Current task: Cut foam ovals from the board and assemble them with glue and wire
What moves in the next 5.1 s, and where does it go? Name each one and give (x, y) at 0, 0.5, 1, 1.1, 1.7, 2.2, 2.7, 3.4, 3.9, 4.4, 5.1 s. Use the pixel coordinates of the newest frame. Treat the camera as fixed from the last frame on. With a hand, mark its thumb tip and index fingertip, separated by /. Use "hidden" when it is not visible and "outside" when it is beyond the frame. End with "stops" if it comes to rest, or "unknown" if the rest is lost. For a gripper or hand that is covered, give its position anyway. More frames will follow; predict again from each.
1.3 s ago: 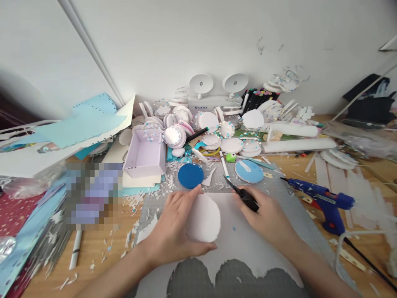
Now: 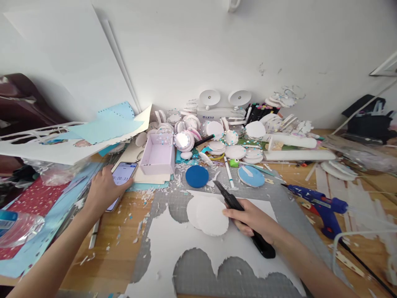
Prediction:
black utility knife: (246, 222) (246, 221) (246, 220) (244, 218) (281, 203) (248, 209) (240, 218) (240, 219) (255, 206) (248, 203) (268, 194)
white foam oval: (212, 216) (213, 216) (213, 215) (211, 213) (245, 187) (212, 212) (206, 210) (205, 227) (192, 224) (191, 231) (176, 214)
white foam oval: (200, 212) (200, 212) (200, 212) (200, 212) (201, 210) (198, 215) (206, 217) (206, 231) (192, 224) (191, 231) (176, 213)
left hand: (132, 180)/(119, 165) (133, 179)/(118, 166) (131, 180)/(117, 168) (149, 195)/(143, 182) (204, 227)/(202, 187) (210, 243)/(206, 198) (208, 229)/(210, 192) (209, 246)/(221, 198) (190, 227)/(215, 213) (188, 214)/(221, 220) (172, 189)/(194, 196)
right hand: (222, 210)/(229, 213) (223, 210)/(229, 212) (222, 209)/(229, 211) (220, 208)/(228, 210) (258, 189)/(261, 192) (231, 206)/(222, 200) (215, 220)/(220, 218) (214, 227)/(216, 227) (240, 195)/(238, 193) (245, 208)/(241, 196) (227, 218)/(216, 212)

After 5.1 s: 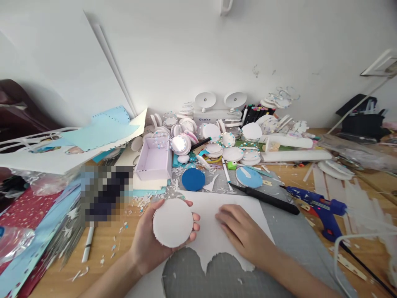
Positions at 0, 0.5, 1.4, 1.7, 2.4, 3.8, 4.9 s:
white foam oval: (173, 223) (194, 209) (178, 221) (179, 219) (194, 206) (190, 202) (186, 199)
white foam oval: (173, 222) (200, 210) (211, 223) stops
blue hot glue gun: (321, 204) (321, 204) (329, 170) (343, 114) (244, 194) (248, 201) (253, 193)
left hand: (168, 196)/(192, 203) (210, 221)/(205, 193) (192, 224)/(191, 197) (171, 202)/(192, 196) (182, 206)/(194, 185) (174, 186)/(203, 198) (178, 190)/(185, 178)
right hand: (226, 224)/(215, 217) (341, 229)/(340, 226) (318, 188)/(337, 192) (318, 141)/(321, 129) (230, 204)/(239, 202) (231, 208)/(236, 213) (234, 200)/(241, 203)

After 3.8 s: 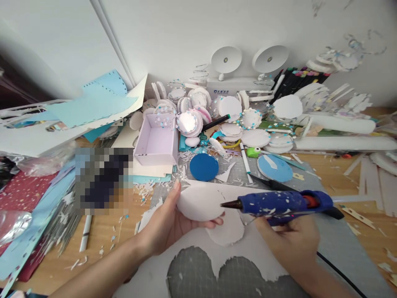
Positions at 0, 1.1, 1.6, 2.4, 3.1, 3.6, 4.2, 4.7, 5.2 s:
white foam oval: (200, 201) (195, 195) (202, 211) (206, 218) (206, 219) (204, 217) (204, 213) (201, 210) (195, 206)
blue hot glue gun: (280, 204) (292, 194) (283, 206) (273, 217) (270, 221) (268, 227) (266, 230) (266, 233) (266, 233)
left hand: (179, 179)/(218, 197) (186, 184)/(194, 168) (190, 208)/(206, 183) (199, 247)/(210, 191) (196, 238)/(209, 192) (193, 226)/(208, 189) (192, 219)/(205, 185) (182, 212)/(200, 180) (171, 206)/(196, 176)
right hand: (254, 209)/(261, 218) (260, 200)/(271, 205) (255, 207)/(262, 218) (249, 213)/(257, 218) (249, 217)/(255, 226) (249, 219)/(256, 225) (251, 221)/(257, 229) (254, 223)/(256, 228) (254, 225)/(256, 227)

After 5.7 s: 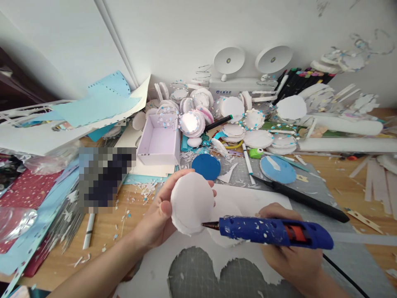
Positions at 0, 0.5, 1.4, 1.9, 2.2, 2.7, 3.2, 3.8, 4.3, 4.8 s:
white foam oval: (192, 204) (190, 203) (205, 220) (212, 230) (212, 231) (207, 228) (202, 223) (195, 213) (189, 202) (190, 199)
blue hot glue gun: (272, 231) (278, 225) (297, 244) (294, 239) (292, 236) (295, 227) (290, 216) (282, 212) (275, 213) (275, 212)
left hand: (160, 203)/(192, 172) (156, 205)/(189, 171) (183, 231)/(207, 189) (195, 253)/(217, 202) (193, 254)/(218, 203) (185, 248)/(216, 197) (175, 237)/(209, 190) (162, 220)/(199, 180) (156, 204)/(191, 171) (160, 194)/(194, 168)
right hand: (257, 224)/(261, 225) (263, 217)/(265, 221) (256, 222)/(274, 228) unknown

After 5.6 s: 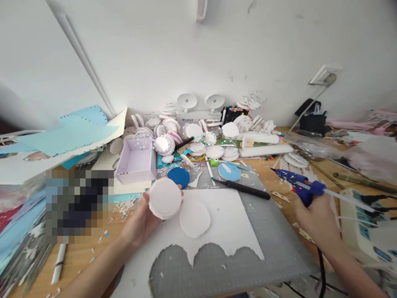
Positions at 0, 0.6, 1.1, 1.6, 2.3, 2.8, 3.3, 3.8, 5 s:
white foam oval: (165, 199) (170, 205) (194, 231) (220, 207) (220, 208) (212, 213) (178, 222) (161, 200) (181, 225)
white foam oval: (195, 219) (195, 219) (195, 219) (195, 219) (195, 219) (195, 219) (195, 219) (196, 209) (185, 224)
blue hot glue gun: (301, 184) (290, 190) stops
left hand: (145, 190)/(165, 175) (150, 196)/(172, 179) (171, 226)/(194, 203) (107, 192)/(88, 184) (106, 190)/(81, 182) (106, 192)/(88, 178) (153, 211)/(188, 195) (134, 197)/(169, 179) (174, 240)/(190, 199)
right hand: (290, 191)/(308, 198) (295, 208)/(314, 216) (196, 273)/(201, 199) (216, 228)/(226, 187) (216, 226)/(226, 187) (209, 235)/(217, 188) (190, 266)/(192, 183) (201, 225)/(199, 195) (193, 249)/(186, 205)

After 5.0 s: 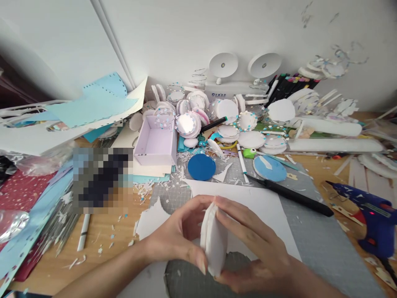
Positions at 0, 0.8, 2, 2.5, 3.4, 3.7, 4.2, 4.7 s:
white foam oval: (209, 238) (218, 225) (215, 215) (215, 212) stops
white foam oval: (217, 240) (218, 223) (215, 219) (215, 209) stops
left hand: (205, 273)/(223, 202) (202, 236)/(215, 197) (202, 229)/(210, 207) (124, 170)/(107, 157) (77, 169)/(101, 173) (66, 176)/(91, 167) (66, 193)/(81, 176) (71, 209)/(79, 186)
right hand: (220, 263)/(221, 214) (237, 227)/(233, 194) (236, 222)/(230, 220) (231, 202)/(229, 209) (230, 199)/(227, 206) (229, 199)/(226, 204) stops

